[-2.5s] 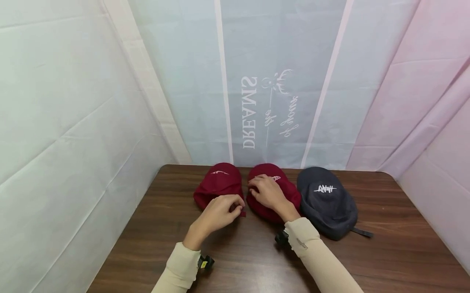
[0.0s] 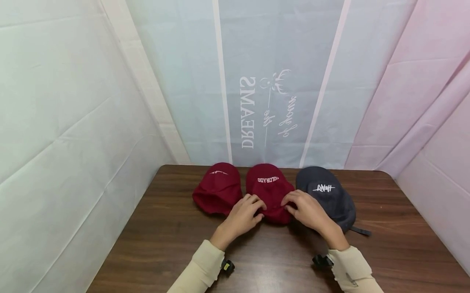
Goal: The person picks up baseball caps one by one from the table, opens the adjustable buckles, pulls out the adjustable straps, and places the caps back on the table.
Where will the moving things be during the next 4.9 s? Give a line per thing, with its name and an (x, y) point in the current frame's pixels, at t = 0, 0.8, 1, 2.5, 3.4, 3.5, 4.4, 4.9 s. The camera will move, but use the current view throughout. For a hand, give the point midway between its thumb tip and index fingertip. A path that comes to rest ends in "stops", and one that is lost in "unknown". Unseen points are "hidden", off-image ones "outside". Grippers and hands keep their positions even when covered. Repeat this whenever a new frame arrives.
left hand: (268, 215) (263, 204) (262, 202) (261, 200) (266, 195) (265, 195) (267, 195) (269, 192)
right hand: (289, 209) (286, 200) (285, 198) (288, 180) (288, 175) (288, 176) stops

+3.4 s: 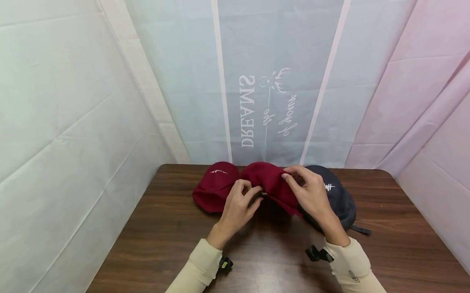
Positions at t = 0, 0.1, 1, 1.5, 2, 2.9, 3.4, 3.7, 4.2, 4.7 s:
maroon COLORADO baseball cap: (270, 186) (270, 187) (272, 188) (270, 191) (268, 208) (268, 216) (267, 217) (268, 219) (269, 221) (268, 223)
left hand: (265, 195) (265, 194) (267, 195) (269, 192) (268, 182) (266, 185) (266, 187) (267, 187) stops
right hand: (287, 175) (287, 175) (288, 176) (289, 178) (286, 180) (278, 189) (277, 187) (277, 187) (277, 188) (275, 190)

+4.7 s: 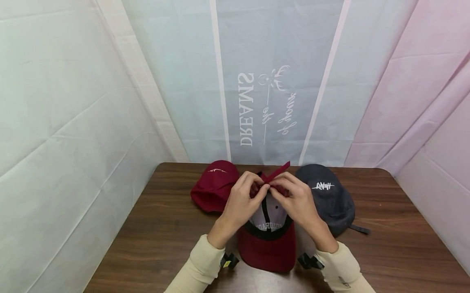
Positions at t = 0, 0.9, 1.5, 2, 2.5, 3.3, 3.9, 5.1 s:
left hand: (269, 188) (264, 187) (259, 187) (264, 191) (262, 190) (263, 189) (262, 191) (260, 193)

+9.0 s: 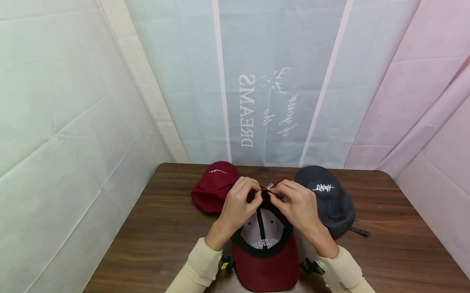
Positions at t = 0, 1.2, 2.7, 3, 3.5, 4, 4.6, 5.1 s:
left hand: (262, 192) (256, 192) (267, 194) (265, 192) (256, 188) (250, 186) (263, 199) (267, 208)

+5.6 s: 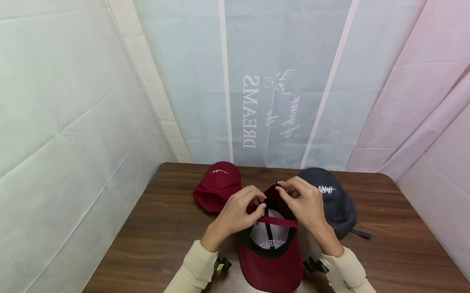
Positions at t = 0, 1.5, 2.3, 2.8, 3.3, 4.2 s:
maroon COLORADO baseball cap: (269, 238) (263, 233) (260, 216) (257, 213) (259, 208) (262, 188)
left hand: (268, 204) (262, 186) (256, 173) (250, 170) stops
right hand: (284, 190) (276, 194) (281, 198) (285, 207) (286, 203) (295, 192)

